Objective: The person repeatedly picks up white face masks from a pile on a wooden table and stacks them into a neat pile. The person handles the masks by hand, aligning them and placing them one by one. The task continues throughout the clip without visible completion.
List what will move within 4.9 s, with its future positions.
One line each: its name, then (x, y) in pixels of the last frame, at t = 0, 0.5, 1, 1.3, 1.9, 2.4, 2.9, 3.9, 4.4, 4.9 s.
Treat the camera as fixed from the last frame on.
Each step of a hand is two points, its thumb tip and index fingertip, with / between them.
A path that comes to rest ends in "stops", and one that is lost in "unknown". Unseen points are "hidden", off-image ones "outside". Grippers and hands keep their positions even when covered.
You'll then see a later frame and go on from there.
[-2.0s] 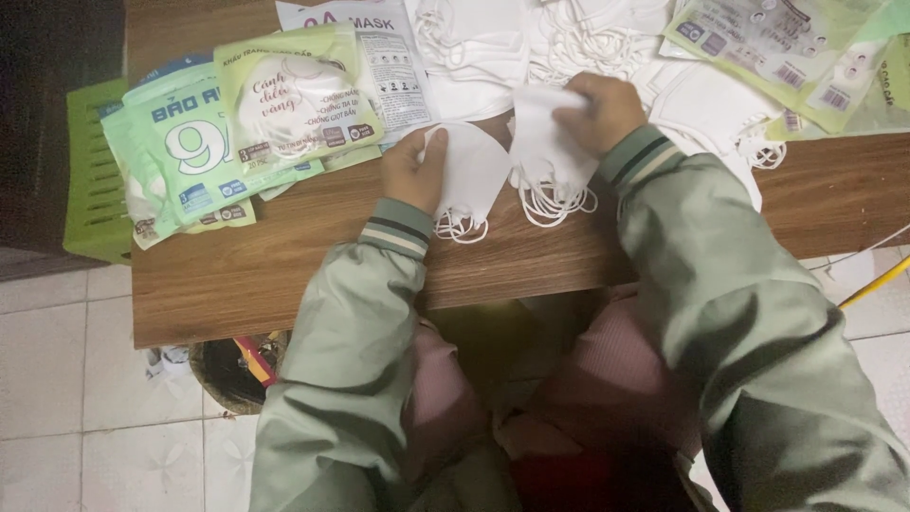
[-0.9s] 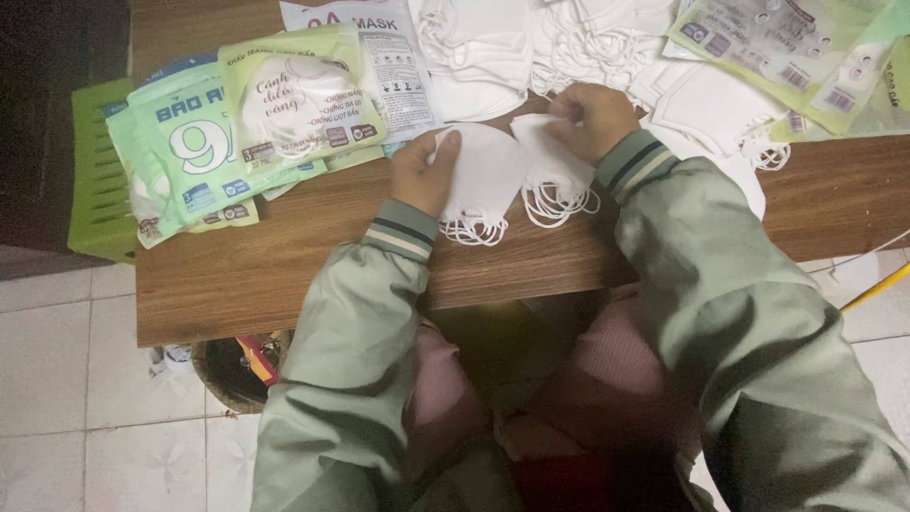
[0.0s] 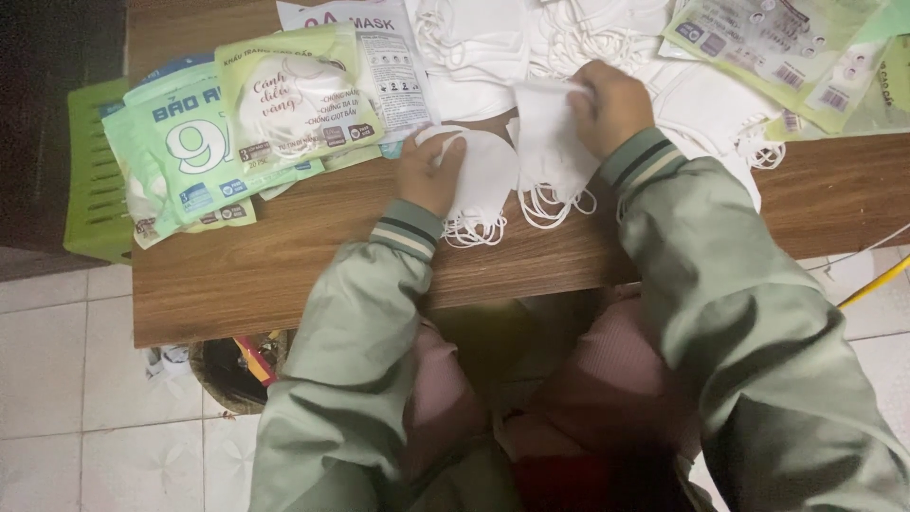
stack of white face masks: (479, 174) (471, 168) (486, 175) (491, 169) (450, 139) (438, 126) (437, 120) (477, 157) (473, 173) (494, 188)
small pile of white face masks: (552, 174) (552, 174) (552, 174) (552, 174) (552, 174) (536, 144) (433, 189) (566, 160) (577, 156) (577, 156)
white face mask: (552, 134) (539, 140) (497, 170) (494, 163) hidden hidden hidden hidden hidden hidden
white face mask: hidden hidden hidden hidden hidden hidden hidden hidden (575, 151) (506, 182)
left hand: (459, 140)/(460, 135) (450, 127)/(454, 153) (468, 135)/(481, 134) (465, 136)/(433, 84) (419, 123)/(424, 105) (402, 114)/(403, 92) (404, 111)/(405, 91) (452, 133)/(452, 122) (463, 144)/(461, 139) (506, 153)/(502, 155)
right hand: (578, 93)/(577, 86) (555, 108)/(556, 112) (507, 145)/(513, 141) (497, 151)/(490, 134) (547, 162)/(560, 113) (552, 148)/(565, 129) (442, 216)/(431, 159) (559, 171)/(566, 115) (581, 119)/(577, 107) (519, 158)/(515, 148)

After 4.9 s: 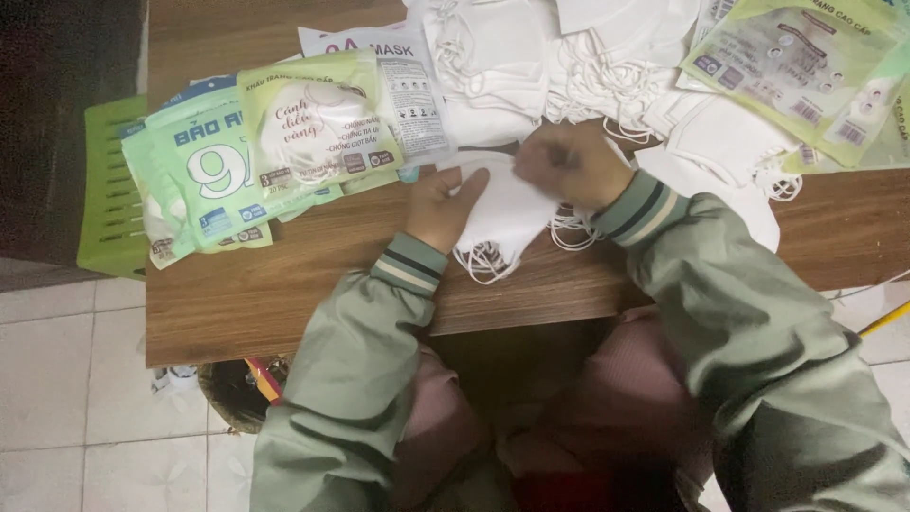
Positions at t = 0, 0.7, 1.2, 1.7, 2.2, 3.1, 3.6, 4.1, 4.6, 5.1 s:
white face mask: hidden (565, 164) (565, 164) (570, 164) (546, 181) (511, 206) hidden hidden hidden hidden
left hand: (504, 174)/(500, 175) (459, 159)/(463, 160) (462, 157)/(465, 157) (463, 158)/(467, 159) (464, 160)/(477, 162) (493, 167)/(490, 169) (465, 156)/(467, 155) (466, 156)/(466, 157) (463, 156)/(466, 159) (466, 158)/(480, 175)
right hand: (517, 179)/(513, 169) (574, 176)/(582, 135) (573, 179)/(583, 132) (593, 138)/(585, 124) (540, 145)/(541, 147) (509, 173)/(502, 169) (577, 170)/(581, 122) (583, 171)/(586, 138) (587, 158)/(583, 140) (571, 147)/(573, 136)

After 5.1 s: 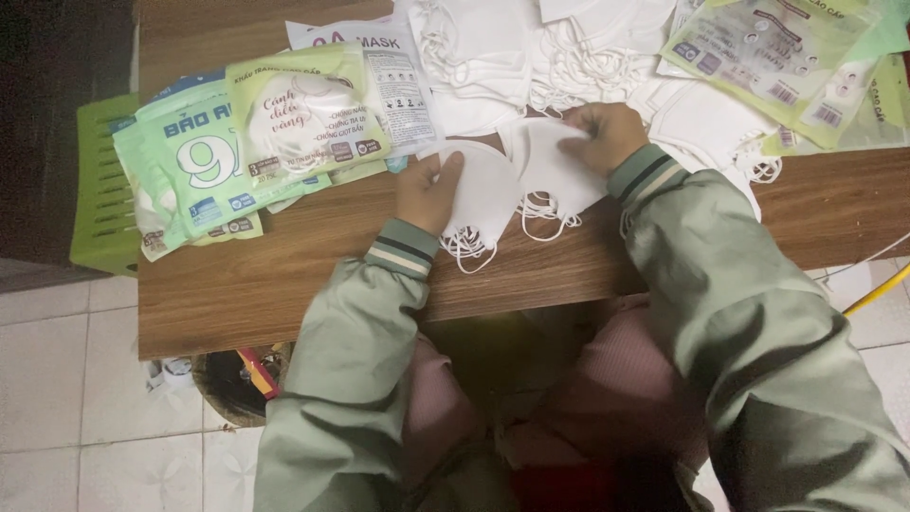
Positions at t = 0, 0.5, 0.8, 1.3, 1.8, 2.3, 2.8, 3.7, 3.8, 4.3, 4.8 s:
stack of white face masks: (479, 188) (470, 187) (483, 197) (490, 205) (476, 190) stops
white face mask: (557, 165) (541, 178) (508, 195) (503, 201) hidden hidden hidden hidden hidden hidden hidden
white face mask: hidden hidden hidden hidden (554, 162) (557, 161) (530, 175) hidden hidden hidden hidden
white face mask: hidden hidden hidden hidden hidden hidden hidden (544, 154) (544, 154) (544, 154) (557, 134)
left hand: (458, 154)/(472, 171) (453, 152)/(468, 160) (470, 149)/(468, 155) (481, 160)/(481, 161) (454, 147)/(450, 146) (455, 148)/(454, 148) (456, 154)/(469, 157) (458, 156)/(458, 143) (453, 161)/(451, 132) (454, 169)/(462, 153) (454, 171)/(459, 161)
right hand: (562, 142)/(563, 132) (536, 146)/(530, 138) (508, 168)/(501, 159) (498, 175)/(493, 167) (574, 158)/(589, 124) (580, 145)/(583, 131) (534, 143)/(534, 147) (549, 142)/(555, 122) (550, 152)/(562, 120) (557, 156)/(563, 136) (572, 118)/(576, 112)

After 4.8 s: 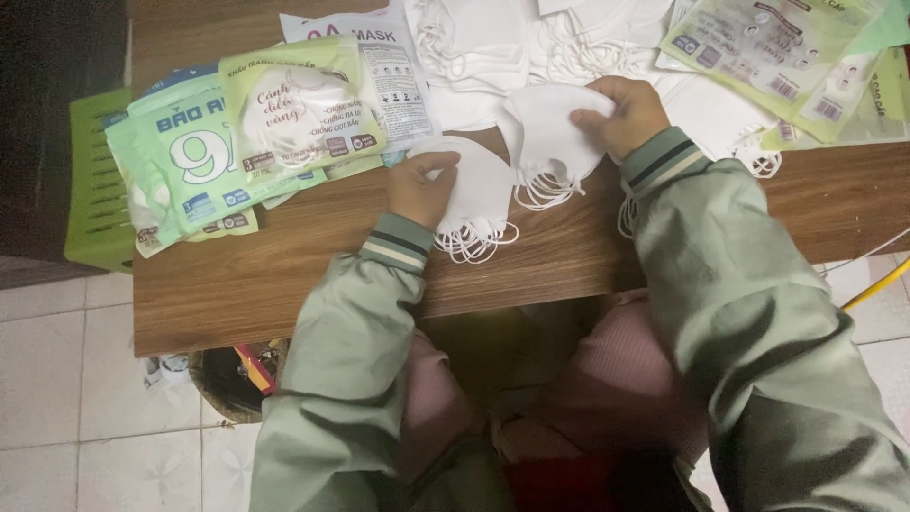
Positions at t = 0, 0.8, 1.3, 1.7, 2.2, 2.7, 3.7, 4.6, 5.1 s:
white face mask: (556, 128) (499, 167) hidden hidden hidden hidden hidden hidden hidden
white face mask: hidden hidden (548, 135) (548, 135) (558, 125) (563, 119) (494, 169) hidden hidden
left hand: (452, 166)/(457, 156) (469, 145)/(458, 146) (454, 149)/(464, 150) (456, 151)/(464, 153) (455, 150)/(464, 153) (455, 150)/(463, 151) (462, 135)/(470, 140) (447, 143)/(463, 155) (452, 146)/(466, 154)
right hand: (571, 111)/(575, 106) (522, 138)/(512, 141) (557, 146)/(583, 109) (556, 151)/(579, 105) (573, 114)/(590, 96) (584, 110)/(608, 90) (492, 172)/(506, 164) (552, 150)/(576, 108) (563, 139)/(575, 115)

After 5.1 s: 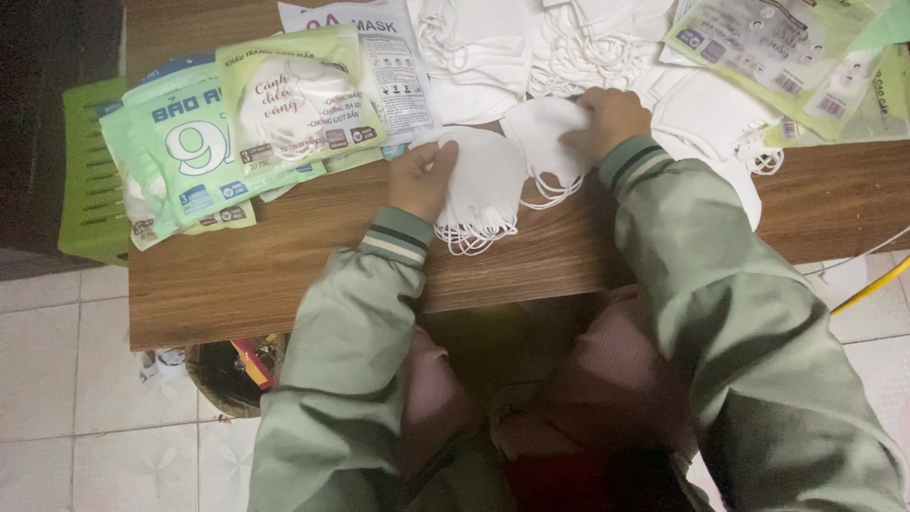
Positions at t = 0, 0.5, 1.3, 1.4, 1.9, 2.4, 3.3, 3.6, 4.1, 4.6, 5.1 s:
stack of white face masks: (481, 178) (472, 176) (488, 171) (489, 171) (491, 175) (472, 167) (461, 147) (426, 136) (466, 156) (476, 172) (459, 165)
small pile of white face masks: hidden hidden hidden hidden hidden hidden hidden hidden (531, 146) (550, 146) (550, 146)
white face mask: (549, 134) (540, 121) (493, 166) hidden hidden hidden hidden hidden hidden hidden hidden
white face mask: hidden hidden (548, 138) (548, 138) (545, 132) (551, 96) (462, 137) hidden hidden hidden hidden
left hand: (453, 142)/(468, 150) (449, 138)/(447, 172) (457, 139)/(466, 140) (460, 139)/(469, 141) (464, 143)/(476, 150) (447, 134)/(457, 150) (413, 116)/(416, 102) (362, 109)/(354, 83) (436, 141)/(432, 124) (445, 156)/(454, 140) (447, 144)/(449, 136)
right hand: (565, 136)/(578, 112) (553, 116)/(557, 101) (533, 124)/(548, 123) (543, 133)/(566, 113) (560, 138)/(565, 118) (563, 106)/(557, 93) (469, 168)/(482, 137) (442, 230)/(445, 191) (530, 187)/(541, 171) (567, 145)/(586, 103) (575, 89)/(575, 83)

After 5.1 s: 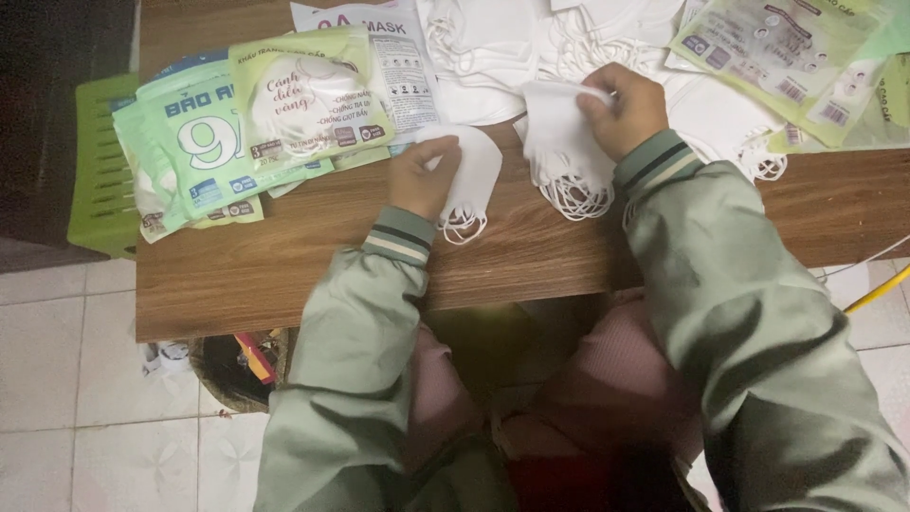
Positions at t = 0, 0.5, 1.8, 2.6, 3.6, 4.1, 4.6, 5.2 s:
stack of white face masks: (468, 169) (475, 177) (477, 167) (482, 183) (489, 174) (480, 172) (469, 179) (487, 191)
white face mask: (564, 125) (494, 171) hidden hidden hidden hidden hidden hidden
white face mask: hidden hidden (570, 118) (505, 180) hidden hidden hidden hidden
white face mask: hidden hidden hidden hidden (560, 146) (563, 131) (522, 176) (501, 185)
left hand: (457, 148)/(458, 140) (462, 142)/(468, 142) (448, 137)/(452, 131) (470, 146)/(474, 145) (461, 144)/(471, 144) (451, 139)/(462, 142) (460, 145)/(471, 145) (477, 150)/(482, 148)
right hand: (585, 96)/(586, 89) (503, 142)/(510, 148) (588, 86)/(593, 84) (509, 152)/(505, 145) (547, 169)/(572, 123) (576, 95)/(579, 95) (521, 139)/(516, 141) (500, 152)/(497, 149)

